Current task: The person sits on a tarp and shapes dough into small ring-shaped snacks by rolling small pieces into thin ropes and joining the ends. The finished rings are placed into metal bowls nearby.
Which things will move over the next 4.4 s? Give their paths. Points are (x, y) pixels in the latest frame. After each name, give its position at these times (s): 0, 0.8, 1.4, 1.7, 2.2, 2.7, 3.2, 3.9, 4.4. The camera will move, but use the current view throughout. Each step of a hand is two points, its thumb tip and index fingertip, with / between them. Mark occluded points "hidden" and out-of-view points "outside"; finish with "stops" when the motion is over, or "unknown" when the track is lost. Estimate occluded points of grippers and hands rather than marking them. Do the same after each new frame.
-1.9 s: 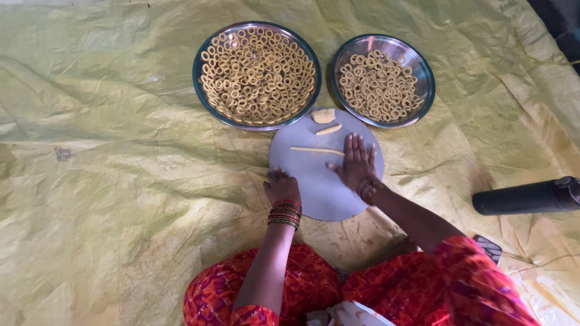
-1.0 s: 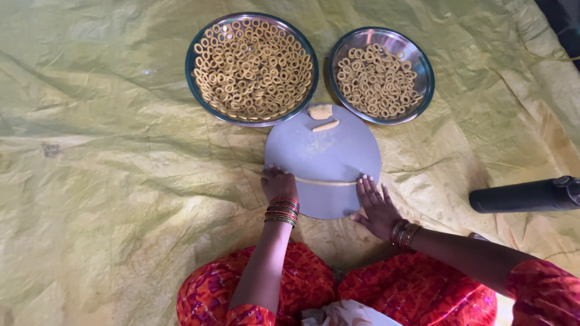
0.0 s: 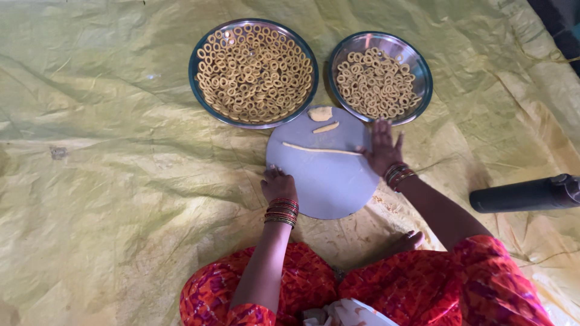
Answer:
long thin dough rope: (326, 150) (325, 164) (326, 168) (331, 179) (331, 173) (329, 190) (337, 180) (336, 175) (338, 161)
left hand: (283, 179)/(278, 171) (285, 180)/(282, 176) (284, 179)/(280, 172) (283, 175)/(279, 164) (283, 203)/(261, 182) (279, 186)/(267, 176) (279, 183)/(271, 176) stops
right hand: (358, 146)/(376, 119) (347, 198)/(361, 165) (356, 204)/(367, 174) (363, 204)/(381, 172) (318, 189)/(338, 158) (319, 228)/(332, 191) (313, 196)/(330, 165) (294, 191)/(315, 162) (295, 164)/(317, 139)

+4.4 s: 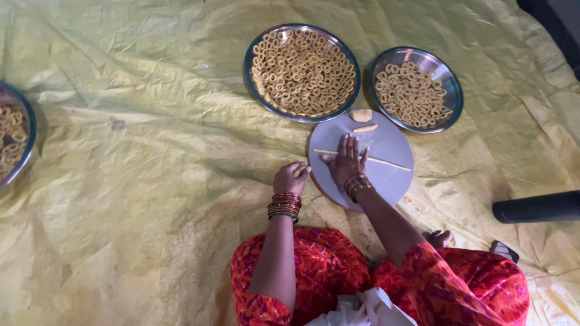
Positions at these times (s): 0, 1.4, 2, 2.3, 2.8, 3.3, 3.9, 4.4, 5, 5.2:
long thin dough rope: (364, 158) (359, 159) (360, 162) (362, 160) (363, 156) (362, 157) (360, 168) (362, 158) (362, 164) (356, 176)
left hand: (310, 167)/(304, 163) (300, 159)/(288, 152) (301, 160)/(291, 154) (301, 159)/(291, 152) (299, 157)/(289, 150) (297, 156)/(289, 153) stops
right hand: (324, 157)/(345, 136) (309, 153)/(326, 129) (311, 163)/(325, 135) (303, 180)/(312, 151) (303, 171)/(315, 143) (304, 174)/(312, 146) (298, 184)/(307, 155) (309, 158)/(330, 135) (314, 157)/(338, 135) (305, 190)/(323, 161)

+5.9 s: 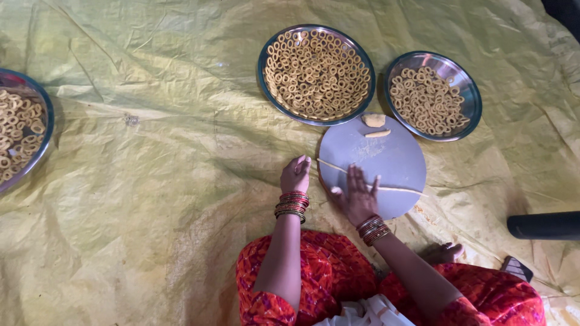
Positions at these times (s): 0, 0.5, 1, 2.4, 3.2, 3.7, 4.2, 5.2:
long thin dough rope: (370, 186) (371, 179) (368, 177) (374, 182) (394, 179) (394, 177) (394, 177) (406, 176)
left hand: (309, 159)/(303, 156) (308, 160)/(302, 158) (308, 159)/(303, 158) (306, 168)/(304, 158) (338, 168)/(337, 158) (339, 171)/(339, 160) (333, 183)/(341, 169) (348, 176)/(349, 165)
right hand: (337, 189)/(351, 164) (318, 160)/(341, 137) (318, 163)/(336, 138) (368, 180)/(364, 169) (347, 184)/(348, 175) (352, 184)/(350, 174) (355, 183)/(355, 173) (364, 180)/(351, 170)

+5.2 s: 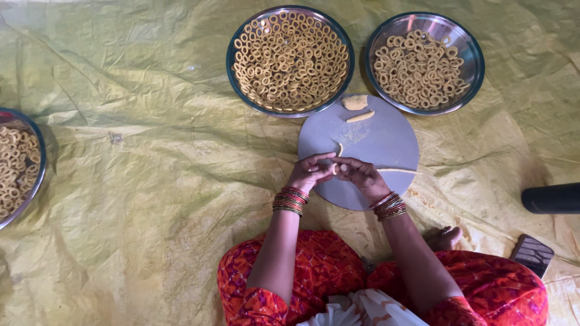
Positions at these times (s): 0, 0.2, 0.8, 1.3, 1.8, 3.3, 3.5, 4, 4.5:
long thin dough rope: (374, 169) (374, 169) (374, 169) (368, 171) (372, 167) (364, 171) stops
left hand: (331, 167)/(334, 154) (330, 167)/(335, 157) (322, 167)/(321, 162) (322, 167)/(328, 150) (334, 178)/(334, 168) (326, 163)/(325, 151) (324, 165)/(322, 153) (330, 173)/(329, 162) (330, 170)/(329, 161)
right hand: (348, 169)/(335, 160) (346, 174)/(338, 168) (387, 147)/(381, 136) (343, 175)/(342, 168) (348, 166)/(346, 162) (341, 172)/(339, 165) (336, 174)/(332, 167) (342, 171)/(338, 166) (347, 168)/(344, 152)

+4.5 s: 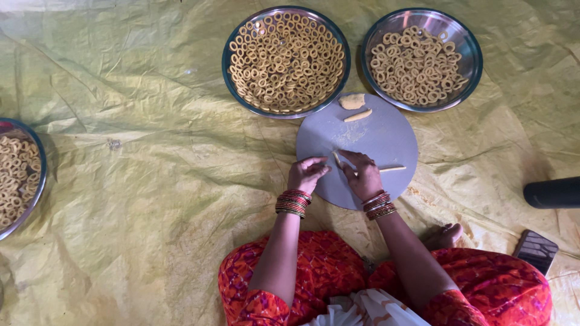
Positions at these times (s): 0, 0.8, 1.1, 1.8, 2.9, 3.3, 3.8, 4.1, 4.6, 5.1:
small dough ring: (323, 167) (334, 172) hidden hidden hidden hidden hidden hidden hidden hidden
left hand: (328, 169)/(327, 160) (329, 168)/(331, 155) (316, 161)/(317, 157) (316, 159)/(314, 155) (315, 152)/(313, 146) (315, 152)/(314, 147) (305, 150)/(310, 143) stops
right hand: (344, 167)/(340, 150) (344, 172)/(338, 168) (387, 142)/(380, 133) (338, 168)/(334, 153) (321, 170)/(334, 141) (322, 180)/(328, 153) (319, 204)/(336, 174) (328, 168)/(349, 142) (330, 168)/(353, 141) (330, 181)/(353, 154)

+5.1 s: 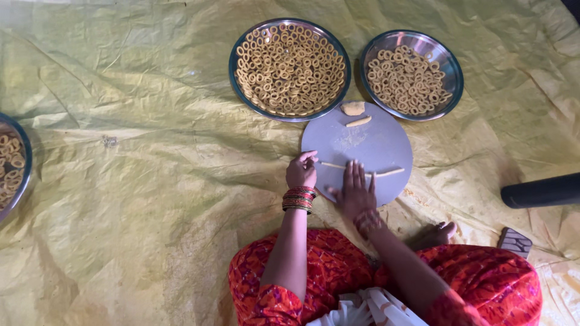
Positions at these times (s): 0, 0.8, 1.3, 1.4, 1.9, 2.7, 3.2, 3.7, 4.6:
long thin dough rope: (364, 174) (368, 162) (365, 183) (364, 174) (363, 180) (358, 190) (358, 191) (358, 187) (354, 183)
left hand: (311, 156)/(315, 152) (312, 156)/(314, 152) (315, 159)/(317, 154) (314, 160)/(316, 155) (313, 162)/(315, 156) (326, 190)/(323, 174) (326, 181)/(326, 179) (322, 167)/(323, 162) (329, 178)/(331, 172)
right hand: (331, 186)/(352, 162) (343, 163)/(368, 142) (330, 201)/(348, 173) (330, 183)/(349, 156) (327, 193)/(347, 168) (357, 184)/(362, 163) (340, 192)/(341, 178) (338, 184)/(340, 171) (341, 179)/(339, 173)

